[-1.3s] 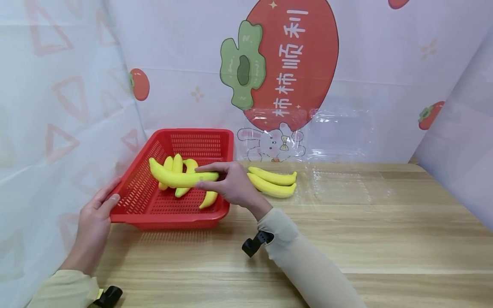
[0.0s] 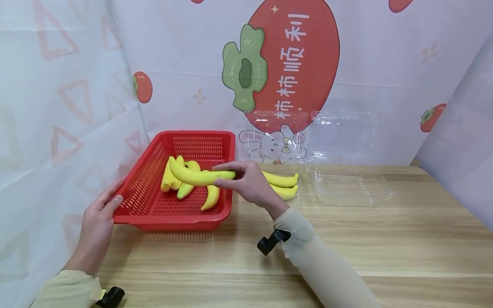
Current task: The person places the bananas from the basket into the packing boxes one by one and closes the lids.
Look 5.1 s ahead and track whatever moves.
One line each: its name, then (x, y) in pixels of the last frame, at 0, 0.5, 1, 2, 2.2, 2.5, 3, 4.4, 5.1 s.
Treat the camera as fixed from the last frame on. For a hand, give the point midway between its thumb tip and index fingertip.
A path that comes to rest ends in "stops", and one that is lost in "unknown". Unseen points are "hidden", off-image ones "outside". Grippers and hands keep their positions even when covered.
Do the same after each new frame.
yellow banana: (200, 178) (213, 174) (229, 169) (260, 164) (262, 163) (268, 163) (278, 162) (274, 177) (273, 178)
right hand: (212, 175) (226, 172) (240, 168) (271, 164) (272, 162) (278, 162) (289, 161) (283, 176) (283, 181)

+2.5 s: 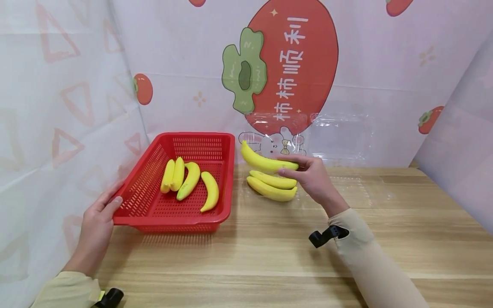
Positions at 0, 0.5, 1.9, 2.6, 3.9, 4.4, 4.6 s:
yellow banana: (267, 164) (278, 163) (276, 178) (276, 179) (277, 182) (270, 181) (270, 181)
right hand: (278, 164) (289, 163) (283, 178) (282, 183) (282, 179) (281, 176) (280, 175)

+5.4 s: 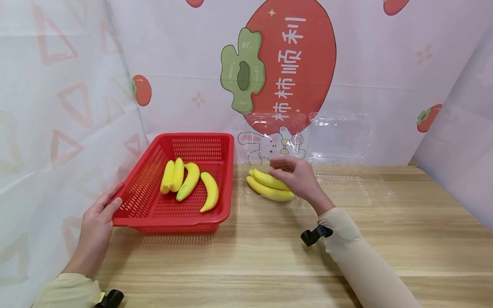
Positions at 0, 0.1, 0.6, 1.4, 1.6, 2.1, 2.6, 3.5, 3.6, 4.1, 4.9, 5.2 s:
left hand: (119, 188) (119, 188) (119, 188) (119, 188) (119, 188) (119, 188) (119, 188) (119, 188) (118, 189) (119, 189) (117, 185) (137, 170)
right hand: (269, 167) (268, 167) (261, 163) (248, 160) (242, 159) (228, 159) (229, 156) (246, 145) (246, 145) (252, 142) (274, 140) (277, 136)

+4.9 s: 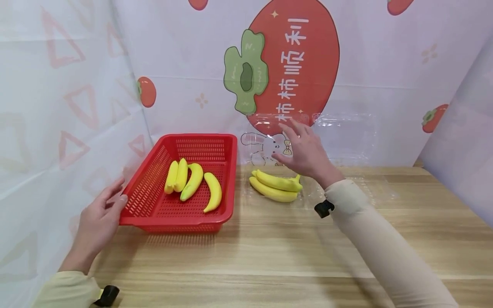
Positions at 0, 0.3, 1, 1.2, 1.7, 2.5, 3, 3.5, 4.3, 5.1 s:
clear plastic clamshell box: (277, 166) (277, 166) (277, 166) (277, 166) (277, 166) (276, 164) (277, 164) (277, 166) (276, 176) (278, 181)
left hand: (123, 185) (142, 171) (225, 126) (232, 115) (238, 110) (245, 108) (244, 105) (245, 120) (273, 175) (288, 214)
right hand: (277, 141) (280, 137) (292, 123) (297, 115) (306, 106) (304, 109) (308, 110) (314, 116) (319, 163) (323, 189)

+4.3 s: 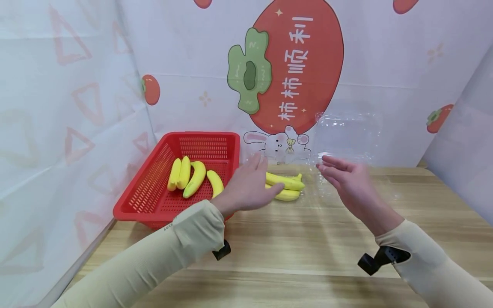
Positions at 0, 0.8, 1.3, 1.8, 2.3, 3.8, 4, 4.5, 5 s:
left hand: (275, 173) (289, 212) (290, 205) (284, 198) (273, 192) (257, 194) (259, 192) (290, 196) (302, 192)
right hand: (322, 162) (325, 188) (323, 188) (313, 199) (309, 195) (312, 197) (312, 195) (310, 197) (306, 196)

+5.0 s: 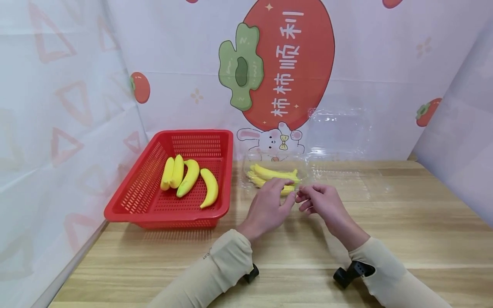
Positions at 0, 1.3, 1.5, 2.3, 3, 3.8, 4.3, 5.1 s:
left hand: (295, 188) (270, 193) (267, 195) (239, 184) (185, 181) (131, 177) (126, 176) (125, 177)
right hand: (299, 191) (286, 196) stops

